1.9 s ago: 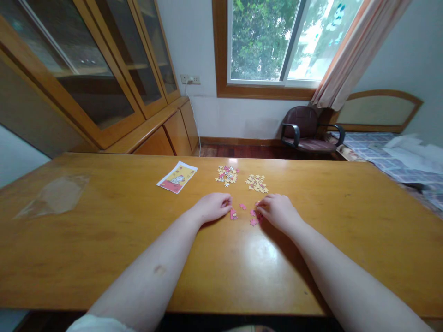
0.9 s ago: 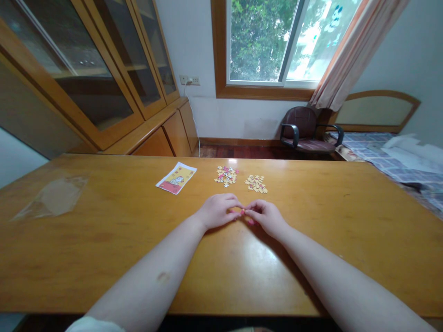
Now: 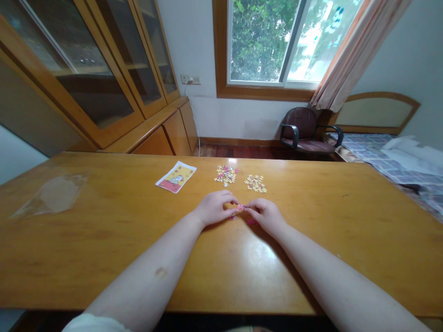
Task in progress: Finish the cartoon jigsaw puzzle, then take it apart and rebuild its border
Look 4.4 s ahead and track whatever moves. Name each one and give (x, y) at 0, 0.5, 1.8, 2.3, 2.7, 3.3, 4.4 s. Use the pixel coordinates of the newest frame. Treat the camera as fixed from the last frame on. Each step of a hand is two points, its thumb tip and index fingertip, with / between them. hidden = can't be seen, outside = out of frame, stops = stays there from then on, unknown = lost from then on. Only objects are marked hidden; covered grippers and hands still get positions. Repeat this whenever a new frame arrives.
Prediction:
pink and white joined puzzle section: (233, 218) (233, 218) (231, 215) (231, 215) (231, 215) (230, 215) (227, 210)
pink puzzle piece: (241, 207) (241, 207) (231, 208) (231, 208) (231, 208) (230, 210) hidden
left hand: (239, 210)/(237, 207) (238, 207)/(236, 208) (230, 203)/(228, 206) (229, 204)/(228, 206) (229, 205)/(228, 207) (230, 206)/(229, 208) (225, 216)/(228, 208)
right hand: (246, 210)/(243, 210) (244, 210)/(242, 211) (234, 230)/(233, 218) (234, 230)/(233, 217) (234, 230)/(233, 217) (234, 231)/(233, 218) (255, 207)/(256, 209)

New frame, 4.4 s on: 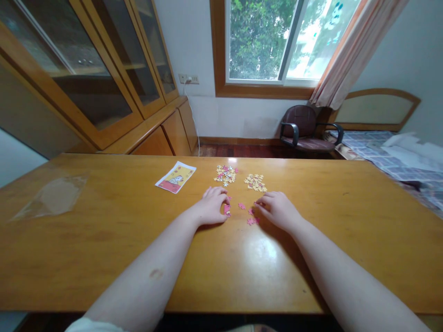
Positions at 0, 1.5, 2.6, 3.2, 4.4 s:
left hand: (226, 216)/(228, 207) (234, 210)/(239, 202) (222, 196)/(227, 195) (221, 196)/(226, 194) (234, 209)/(236, 208)

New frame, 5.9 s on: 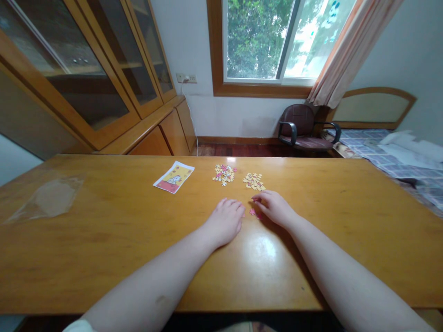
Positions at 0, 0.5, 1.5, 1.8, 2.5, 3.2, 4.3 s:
pink and yellow puzzle piece: (252, 201) (250, 204) (245, 209) (244, 209) (245, 207) hidden (245, 206)
left hand: (240, 220)/(244, 213) (243, 225)/(246, 220) (259, 251)/(256, 224) stops
right hand: (256, 203)/(252, 202) (251, 205)/(251, 207) (247, 208)/(245, 210) (246, 208)/(243, 209) (246, 208)/(244, 206) (254, 199)/(247, 199) (249, 202)/(247, 202)

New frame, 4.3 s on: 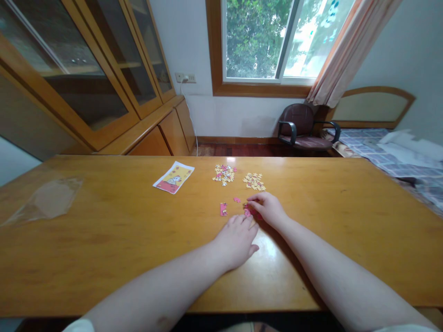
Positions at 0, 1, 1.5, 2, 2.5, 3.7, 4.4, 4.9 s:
left hand: (259, 248)/(256, 226) (260, 248)/(257, 227) (259, 248)/(257, 227) (259, 249)/(256, 228) (259, 247)/(257, 227) (246, 215)/(245, 210) (241, 209)/(241, 207) (225, 205)/(225, 201)
right hand: (250, 202)/(247, 202) (246, 204)/(245, 205) (247, 204)/(247, 206) (249, 203)/(250, 206) (256, 203)/(250, 204) (246, 207)/(249, 206) (245, 210)/(244, 206) (243, 212)/(240, 211)

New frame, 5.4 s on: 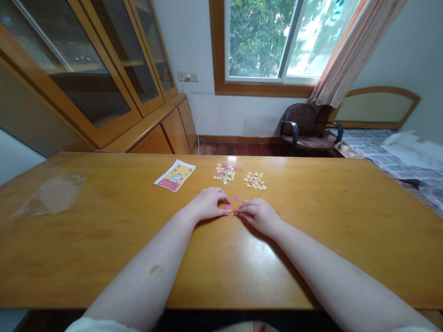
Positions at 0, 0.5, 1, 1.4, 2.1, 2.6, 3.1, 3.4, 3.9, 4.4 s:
pink puzzle piece: (237, 198) (237, 198) (237, 198) (237, 198) hidden hidden (235, 214) (235, 215) (234, 215) (236, 211)
right hand: (238, 215)/(235, 216) (237, 215)/(235, 218) (237, 216)/(234, 217) (237, 216)/(234, 218) (237, 218)/(232, 211) (236, 217)/(235, 218) (236, 216)/(236, 217) (236, 216)/(235, 217) (236, 217)/(235, 218) (256, 210)/(255, 212)

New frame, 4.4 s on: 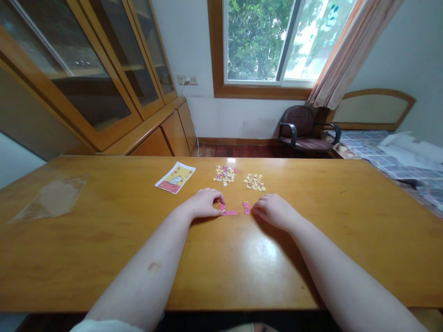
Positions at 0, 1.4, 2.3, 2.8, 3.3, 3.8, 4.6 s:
right hand: (255, 211)/(254, 214) (247, 212)/(246, 210) (247, 219)/(245, 219) (241, 214)/(242, 214) (242, 213)/(241, 213) (241, 213)/(240, 212) (245, 213)/(243, 213)

